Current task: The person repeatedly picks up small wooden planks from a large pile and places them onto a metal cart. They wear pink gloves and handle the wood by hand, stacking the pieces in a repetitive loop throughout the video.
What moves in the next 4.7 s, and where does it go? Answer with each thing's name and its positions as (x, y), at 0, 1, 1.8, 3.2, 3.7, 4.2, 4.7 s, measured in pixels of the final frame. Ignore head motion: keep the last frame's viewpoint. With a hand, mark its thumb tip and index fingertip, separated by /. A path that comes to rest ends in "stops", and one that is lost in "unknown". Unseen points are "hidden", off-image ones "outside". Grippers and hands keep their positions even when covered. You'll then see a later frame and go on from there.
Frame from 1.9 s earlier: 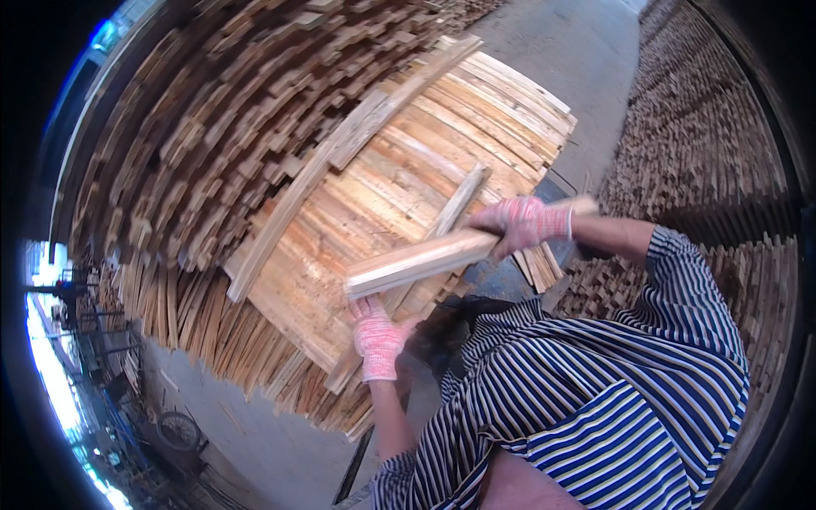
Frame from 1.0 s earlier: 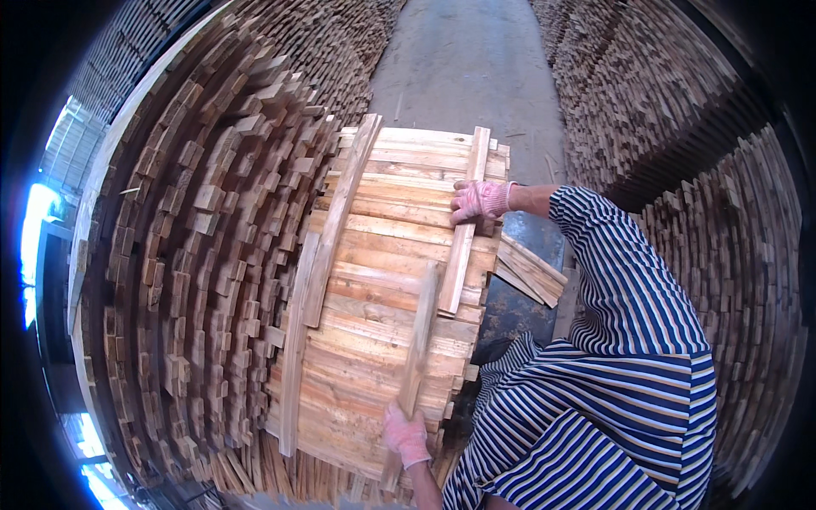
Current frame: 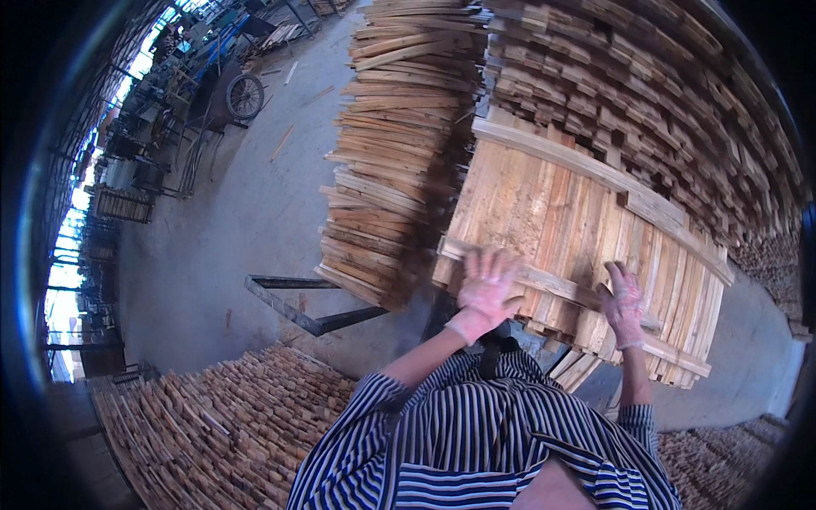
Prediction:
greyish wooden spacer strip: (548, 283) (566, 287) stops
large bundle of wooden planks: hidden (413, 41) (406, 10) (395, 47) (386, 81) (378, 55) outside
left hand: (522, 298)/(515, 255) (344, 294)/(334, 306) (428, 17)/(452, 31) (381, 64)/(399, 79) (384, 123)/(391, 126) (368, 119)/(374, 113) (472, 118)/(466, 71)
right hand: (600, 289)/(610, 265) (513, 192)/(528, 181) (460, 10)/(483, 5) (425, 65)/(422, 81) (390, 101)/(409, 104) (383, 113)/(411, 94) (504, 112)/(560, 42)

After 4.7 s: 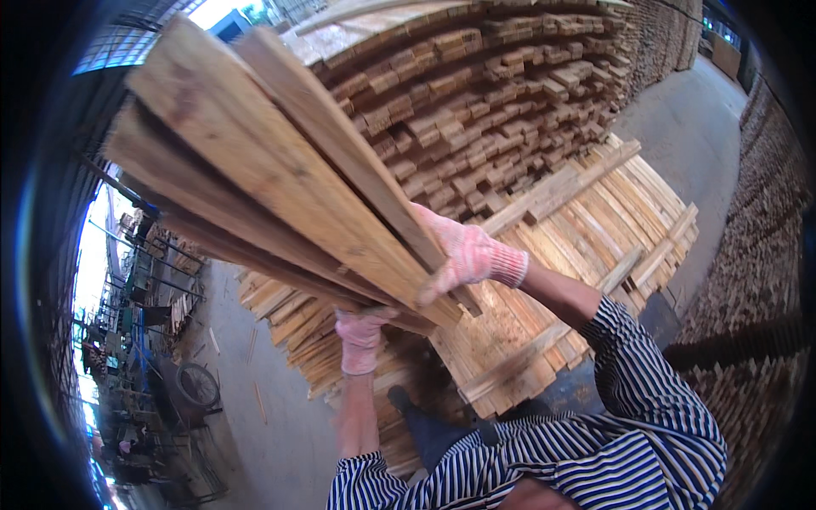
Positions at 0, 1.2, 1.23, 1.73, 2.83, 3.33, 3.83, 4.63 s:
large bundle of wooden planks: (300, 198) (612, 266) (620, 261) (634, 213) stops
small bundle of wooden planks: hidden hidden hidden hidden (308, 264) (298, 284) (306, 322) (309, 316)
left hand: (394, 311)/(354, 279) (585, 241)/(583, 249) (595, 233)/(594, 242) (613, 228)/(595, 222) (297, 276)/(323, 278) (295, 284)/(319, 285) (310, 333)/(325, 330) (329, 364)/(325, 350)
right hand: (420, 310)/(393, 202) (621, 250)/(608, 249) (628, 242)/(618, 241) (642, 214)/(650, 181) (351, 219)/(370, 221) (349, 245)/(349, 235) (319, 334)/(330, 322) (330, 346)/(325, 316)

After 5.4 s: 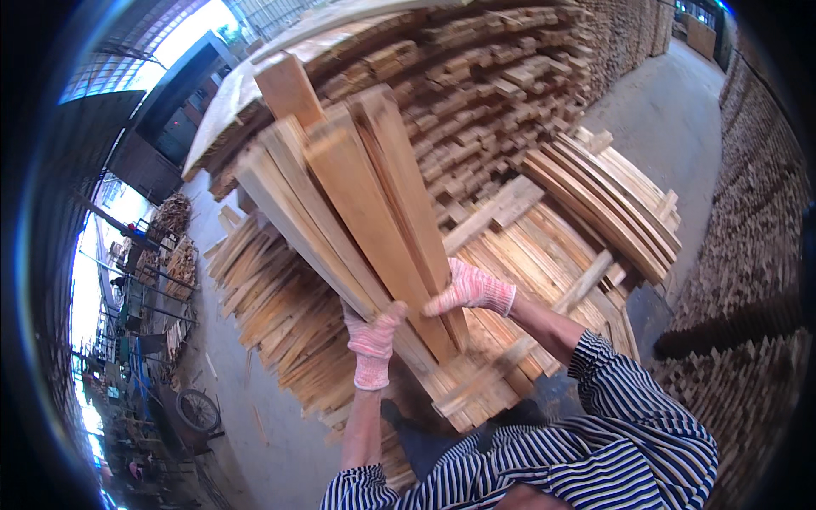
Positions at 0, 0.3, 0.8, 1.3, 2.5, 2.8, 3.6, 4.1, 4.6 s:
small bundle of wooden planks: (363, 236) (459, 306) (490, 319) hidden hidden hidden hidden hidden hidden
pale wooden plank: hidden hidden (452, 344) (433, 365) (426, 360) (419, 366) (407, 357) stops
long tan wooden plank: hidden hidden hidden (492, 333) (492, 333) (492, 333) (517, 301) (504, 303) (428, 352)
wide orange wooden plank: hidden hidden hidden (500, 291) (530, 275) (530, 275) (530, 275) (530, 275) (524, 270)
reddish wooden plank: hidden hidden (548, 269) (575, 245) (575, 245) (570, 249) (563, 250) stops
left hand: (403, 307)/(360, 278) (472, 330)/(442, 318) (445, 324)/(449, 323) (420, 340)/(422, 338) (435, 349)/(396, 356) (429, 352)/(394, 357) (415, 340)/(384, 345) (409, 335)/(382, 343) (397, 332)/(383, 330)
right hand: (427, 314)/(411, 271) (500, 331)/(488, 303) (531, 279)/(530, 271) (505, 317)/(503, 272) (612, 222)/(607, 197) (556, 249)/(549, 218) (503, 307)/(499, 268) (497, 308)/(490, 275) (499, 281)/(502, 245)

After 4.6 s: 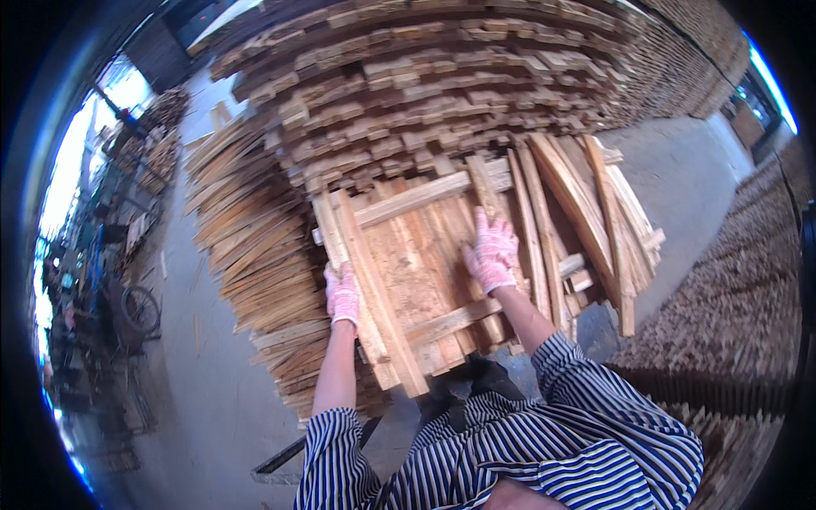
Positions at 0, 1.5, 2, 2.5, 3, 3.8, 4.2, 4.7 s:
wide orange wooden plank: (498, 242) (407, 279) (395, 282) (389, 279) stops
reddish wooden plank: (546, 236) (546, 236) (546, 236) (546, 236) (463, 256) (413, 282) stops
brown wooden planks: hidden hidden hidden hidden (574, 211) (587, 214) (525, 252) (523, 254)
right hand: (470, 243)/(485, 209) (381, 272)/(388, 246) (381, 273)/(395, 242) (401, 262)/(411, 231) (445, 261)/(454, 237) (581, 223)/(580, 195) (519, 248)/(525, 223) (399, 265)/(405, 247)

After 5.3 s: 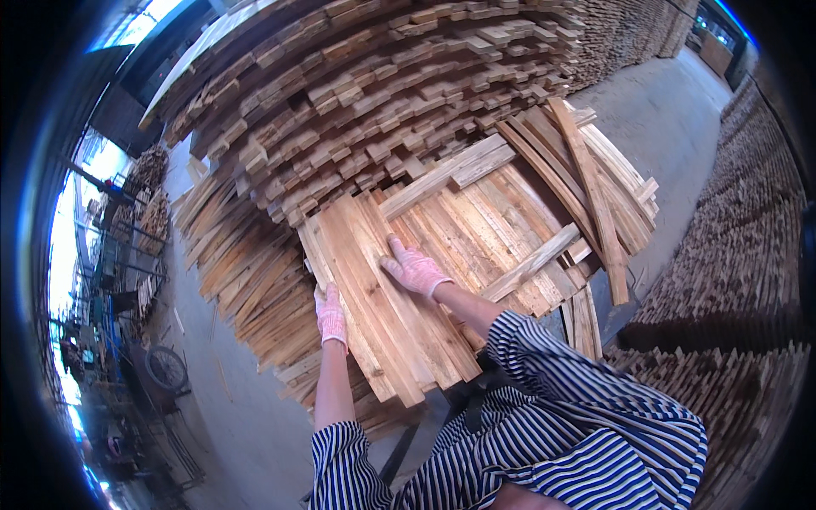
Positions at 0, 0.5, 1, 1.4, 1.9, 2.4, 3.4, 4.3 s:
curved wooden plank: (595, 198) (595, 198) (595, 198) (595, 198) (611, 170) (623, 169) stops
dark orange wooden plank: (557, 191) (556, 187) (410, 282) (404, 283) (404, 283) (404, 283) hidden hidden
thick wooden plank: hidden hidden hidden (551, 195) (551, 195) (541, 205) (487, 245) (431, 279)
left hand: (331, 283)/(323, 281) (329, 288)/(319, 286) (325, 289)/(318, 286) (325, 291)/(316, 292) (323, 288)/(301, 286) (568, 164)/(515, 167) (476, 201)/(491, 206) (335, 321)/(323, 337)
right hand: (389, 258)/(399, 235) (555, 192)/(551, 176) (404, 269)/(411, 250) (475, 215)/(487, 183) (594, 182)/(593, 161) (581, 165)/(582, 149) (569, 191)/(561, 154) (420, 255)/(429, 234)

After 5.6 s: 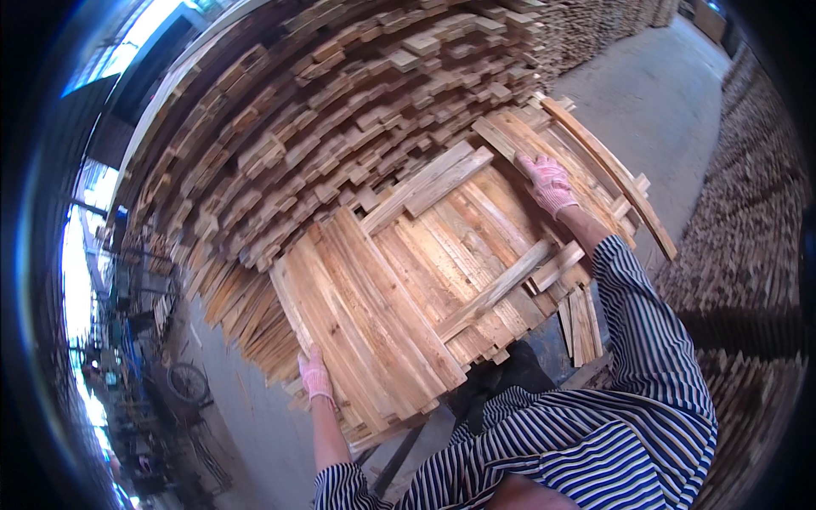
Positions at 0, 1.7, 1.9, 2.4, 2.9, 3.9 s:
tan wooden plank: (542, 181) (420, 300) (423, 299) (423, 299) (423, 299) hidden
orange wooden plank: (580, 172) (580, 172) (580, 172) (495, 253) (434, 300) (400, 318)
left hand: (312, 349)/(306, 351) (320, 336)/(310, 339) (321, 341)/(313, 342) (314, 347)/(305, 349) (320, 344)/(312, 345) (508, 334)/(518, 323)
right hand: (525, 186)/(516, 162) (429, 250)/(428, 223) (504, 187)/(507, 157) (472, 254)/(469, 233) (423, 275)/(418, 247) (351, 318)/(333, 289)

